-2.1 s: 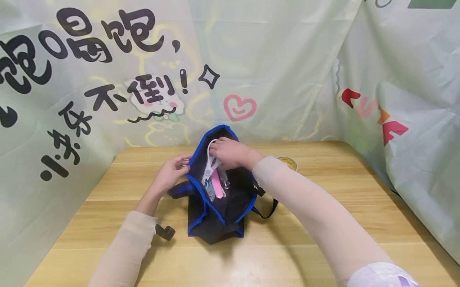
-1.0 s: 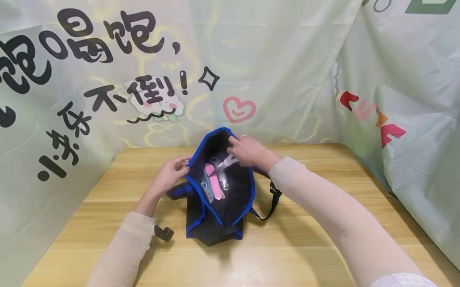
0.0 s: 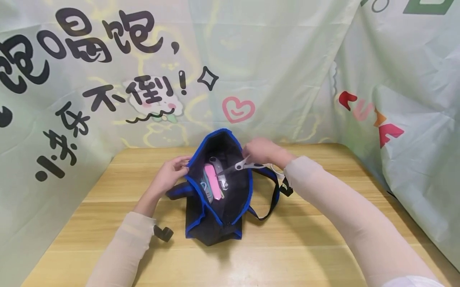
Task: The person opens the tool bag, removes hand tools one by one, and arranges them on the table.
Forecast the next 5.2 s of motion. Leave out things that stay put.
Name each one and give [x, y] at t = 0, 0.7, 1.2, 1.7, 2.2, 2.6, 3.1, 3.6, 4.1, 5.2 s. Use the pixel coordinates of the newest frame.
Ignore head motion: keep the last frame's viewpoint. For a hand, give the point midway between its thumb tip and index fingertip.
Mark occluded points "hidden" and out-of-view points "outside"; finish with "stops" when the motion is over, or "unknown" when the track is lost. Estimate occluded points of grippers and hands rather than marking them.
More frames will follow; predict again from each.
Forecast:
white-handled scissors: [243, 165] [260, 156] [278, 152] [299, 156] [308, 166] [306, 171] [309, 174] stops
right hand: [252, 162] [263, 152] [286, 148] [308, 155] [318, 165] [317, 170] [318, 172] [318, 178] [316, 177] [289, 160]

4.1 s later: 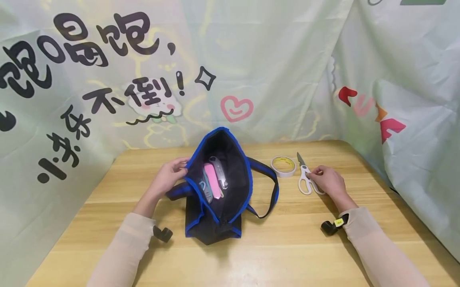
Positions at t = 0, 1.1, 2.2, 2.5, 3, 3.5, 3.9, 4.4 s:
right hand: [315, 175] [287, 158] [223, 156] [218, 157] [221, 165] [219, 172] [217, 171] [220, 163]

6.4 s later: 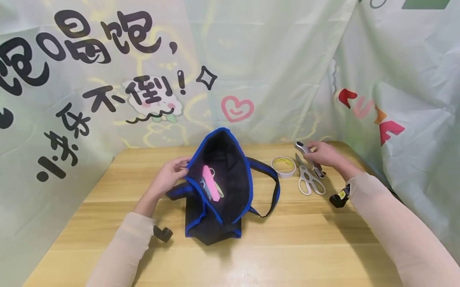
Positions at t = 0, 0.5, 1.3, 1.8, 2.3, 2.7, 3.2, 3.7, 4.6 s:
silver utility knife: [310, 159] [322, 171] stops
right hand: [310, 155] [323, 166] [326, 168] [325, 168] [328, 161] [307, 150] [264, 148] [229, 150] [210, 154]

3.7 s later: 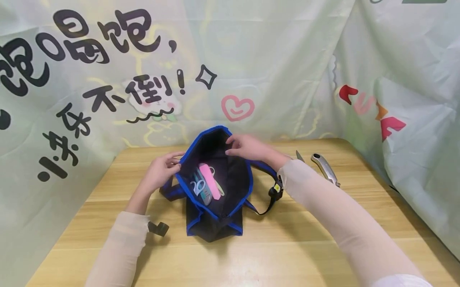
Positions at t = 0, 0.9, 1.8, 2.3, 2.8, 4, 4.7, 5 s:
pink utility knife: [210, 181] [210, 181] [210, 182] [213, 181] [214, 179] [217, 155] [240, 144] [255, 144]
right hand: [229, 149] [211, 152] [210, 175] [212, 171] [214, 172] [219, 148] [240, 137] [255, 138]

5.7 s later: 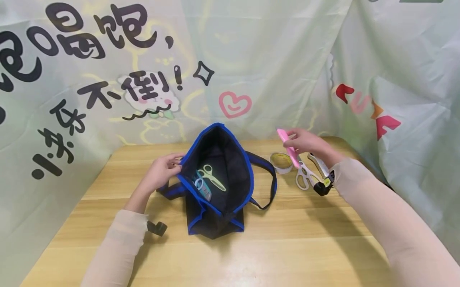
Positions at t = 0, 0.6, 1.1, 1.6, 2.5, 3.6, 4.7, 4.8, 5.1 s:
pink utility knife: [289, 149] [322, 158] [336, 167] stops
right hand: [289, 141] [323, 150] [339, 161] unknown

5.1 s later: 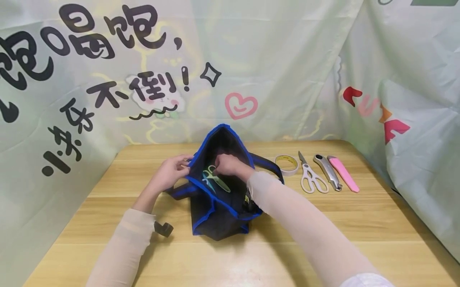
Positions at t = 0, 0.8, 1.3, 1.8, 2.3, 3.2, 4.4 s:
light green scissors: [215, 178] [216, 178] [216, 178] [219, 177] [219, 176] [223, 156] [301, 146]
right hand: [218, 173] [220, 180] [217, 176] [220, 176] [221, 175] [225, 155] [303, 145]

